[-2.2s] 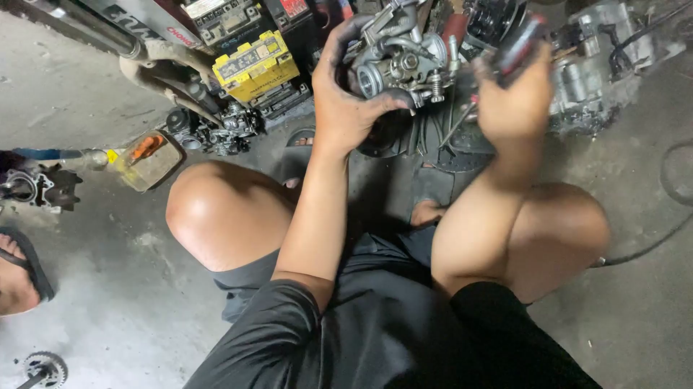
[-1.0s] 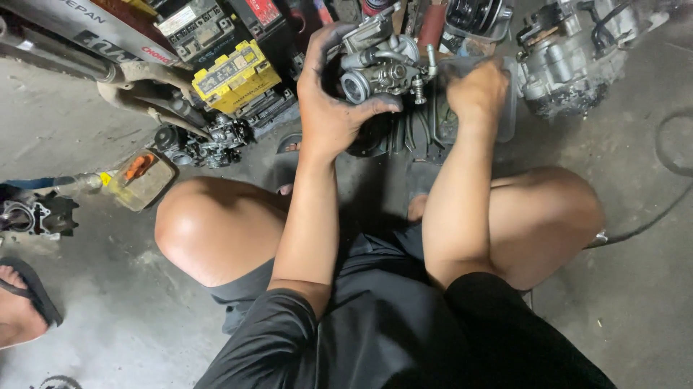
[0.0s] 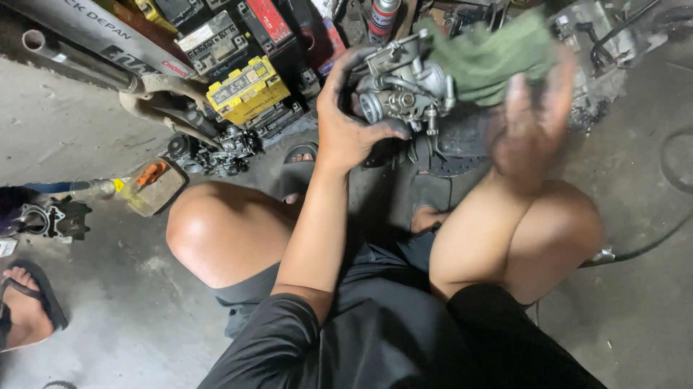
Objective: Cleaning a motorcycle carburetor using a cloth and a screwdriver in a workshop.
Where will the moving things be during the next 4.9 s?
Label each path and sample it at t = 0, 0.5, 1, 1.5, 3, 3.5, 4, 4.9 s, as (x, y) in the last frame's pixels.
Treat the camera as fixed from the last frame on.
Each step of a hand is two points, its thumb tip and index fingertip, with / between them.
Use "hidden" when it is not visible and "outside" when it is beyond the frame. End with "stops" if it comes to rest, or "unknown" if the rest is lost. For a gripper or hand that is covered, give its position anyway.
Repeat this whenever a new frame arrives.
silver metal carburetor: (404, 89) (417, 104) (413, 99) (436, 75) (380, 95) (383, 96) (345, 69) (337, 66)
green cloth: (493, 59) (464, 72) (456, 75) (484, 54) (414, 72) (451, 59) (489, 53) (393, 69)
left hand: (412, 138)/(372, 53) (423, 160)/(403, 65) (423, 157)/(386, 36) (392, 85)/(406, 73) (392, 119)/(377, 55) (387, 127)/(374, 58) (321, 71)/(326, 44) (322, 88)/(302, 55)
right hand: (515, 86)/(553, 42) (465, 73)/(466, 48) (441, 84)/(444, 47) (467, 59)/(468, 19) (408, 95)/(404, 64) (475, 49)/(470, 53) (528, 51)/(544, 26) (400, 95)/(407, 71)

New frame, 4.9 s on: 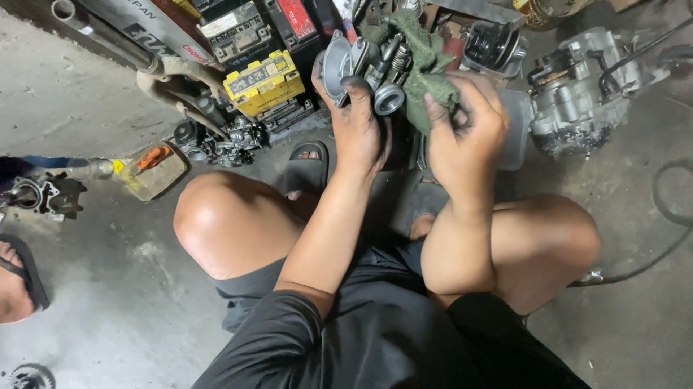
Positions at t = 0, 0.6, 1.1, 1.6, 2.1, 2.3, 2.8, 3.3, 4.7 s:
silver metal carburetor: (366, 67) (365, 66) (358, 64) (339, 62) (338, 66) (341, 68) (346, 59) (361, 60) (363, 59)
green cloth: (426, 76) (447, 117) (414, 125) (390, 123) (393, 117) (394, 123) (405, 107) (436, 108) (430, 114)
left hand: (351, 88)/(330, 52) (316, 102)/(327, 36) (339, 96)/(313, 50) (340, 93)/(291, 60) (352, 100)/(288, 61) (357, 103)/(298, 58) (382, 79)/(307, 40) (311, 81)/(320, 31) (305, 68)/(355, 32)
right hand: (429, 101)/(440, 79) (467, 89)/(476, 83) (407, 116)/(418, 104) (381, 134)/(373, 95) (385, 126)/(379, 97) (384, 132)/(378, 102) (401, 133)/(379, 105) (442, 114)/(455, 84) (448, 95)/(463, 78)

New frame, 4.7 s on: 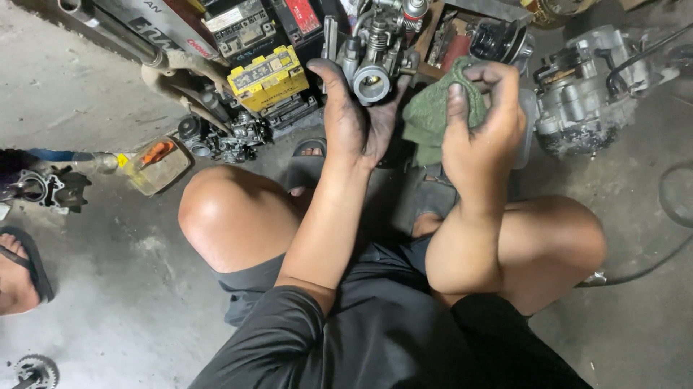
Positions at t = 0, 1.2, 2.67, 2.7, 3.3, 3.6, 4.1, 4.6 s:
silver metal carburetor: (370, 54) (369, 54) (356, 58) (357, 59) (348, 57) (349, 56) (349, 60) (356, 65)
green cloth: (437, 110) (430, 131) (410, 102) (409, 104) (404, 104) (401, 105) (407, 113) (410, 130)
left hand: (312, 62)/(363, 27) (320, 73)/(361, 42) (358, 80)/(309, 53) (363, 81)/(311, 54) (341, 79)/(296, 56) (349, 76)/(298, 54) (362, 87)/(301, 58) (374, 87)/(306, 59)
right hand: (457, 91)/(472, 74) (461, 98)/(473, 86) (407, 97)/(439, 97) (409, 95)/(437, 106) (404, 109)/(439, 77) (393, 119)/(399, 91) (410, 119)/(403, 90) (412, 125)/(408, 95)

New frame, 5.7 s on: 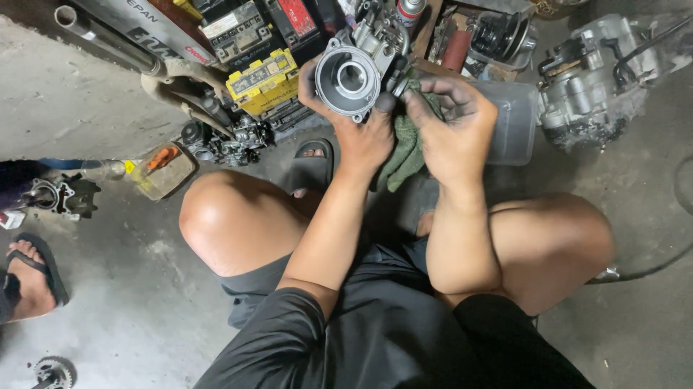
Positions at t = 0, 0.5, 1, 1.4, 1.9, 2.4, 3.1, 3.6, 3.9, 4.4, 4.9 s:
silver metal carburetor: (360, 69) (352, 69) (367, 67) (361, 55) (368, 50) (396, 62) (408, 44) (416, 19) (433, 31) (450, 10) outside
green cloth: (407, 140) (420, 113) (407, 148) (423, 111) (486, 101) (499, 87) (475, 101) (459, 112) (499, 90) (559, 98) (498, 99)
left hand: (390, 96)/(313, 66) (378, 92)/(306, 64) (394, 92)/(327, 56) (392, 67)/(334, 34) (328, 60)/(333, 32) (323, 47)/(392, 18) (342, 30)/(408, 13) (381, 31)/(359, 3) (402, 39)/outside (410, 4)/outside outside
right hand: (410, 102)/(421, 91) (403, 111)/(404, 90) (409, 107)/(429, 95) (401, 107)/(402, 94) (497, 83)/(518, 72) (518, 69)/(550, 67) (459, 99)/(490, 70) (448, 111)/(460, 76) (482, 91)/(513, 54) (562, 89)/(614, 59) (495, 91)/(525, 63)

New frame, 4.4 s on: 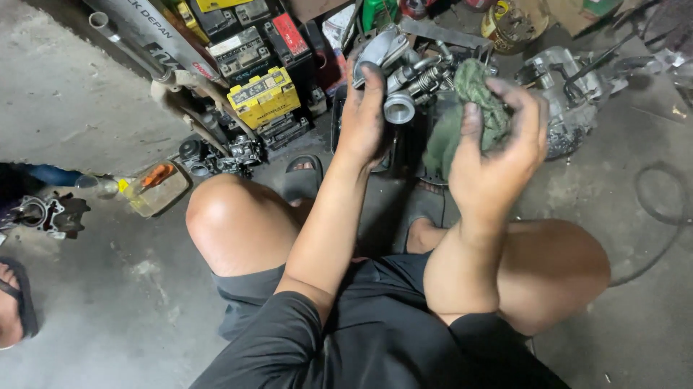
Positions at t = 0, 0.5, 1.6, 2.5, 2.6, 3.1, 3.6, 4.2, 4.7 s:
silver metal carburetor: (401, 73) (399, 65) (394, 59) (406, 67) (413, 72) (419, 81) (415, 93) (398, 96) (397, 96)
green cloth: (468, 117) (433, 124) (435, 113) (452, 142) (474, 129) (462, 93) (462, 110) (471, 97) (444, 99)
left hand: (367, 71)/(371, 47) (342, 54)/(393, 47) (338, 43)/(393, 41) (347, 48)/(394, 39) (353, 49)/(398, 42) (390, 68)/(391, 50) (382, 93)/(389, 56) (356, 75)/(384, 53) (362, 74)/(384, 53)
right hand: (470, 111)/(492, 86) (431, 120)/(444, 98) (432, 98)/(436, 80) (458, 107)/(473, 95) (501, 96)/(519, 86) (464, 96)/(484, 65) (475, 96)/(479, 87) (485, 82)/(490, 71) (453, 86)/(456, 93)

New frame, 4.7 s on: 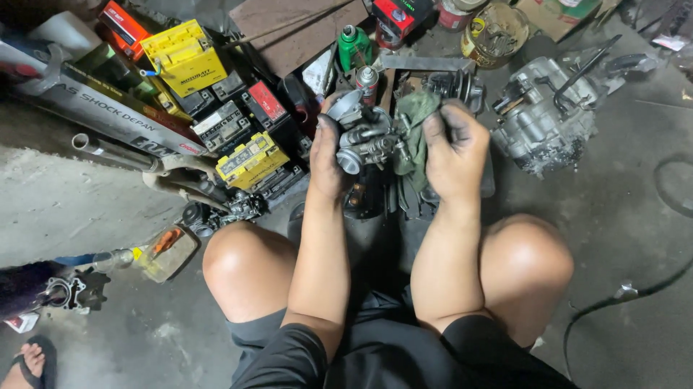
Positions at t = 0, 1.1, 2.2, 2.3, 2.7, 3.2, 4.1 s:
silver metal carburetor: (366, 132) (357, 117) (366, 117) (362, 117) (358, 114) (360, 114) (423, 123)
green cloth: (416, 130) (409, 146) (414, 140) (404, 134) (418, 151) (413, 152) (421, 181)
left hand: (326, 115)/(348, 88) (357, 121)/(324, 94) (375, 133)/(341, 91) (373, 133)/(337, 93) (367, 132)/(327, 93) (374, 131)/(330, 89) (331, 122)/(349, 81)
right hand: (423, 116)/(427, 122) (404, 130)/(414, 131) (392, 135)/(412, 118) (382, 140)/(388, 128) (413, 135)/(418, 126) (412, 131)/(418, 125) (486, 118)/(468, 109)

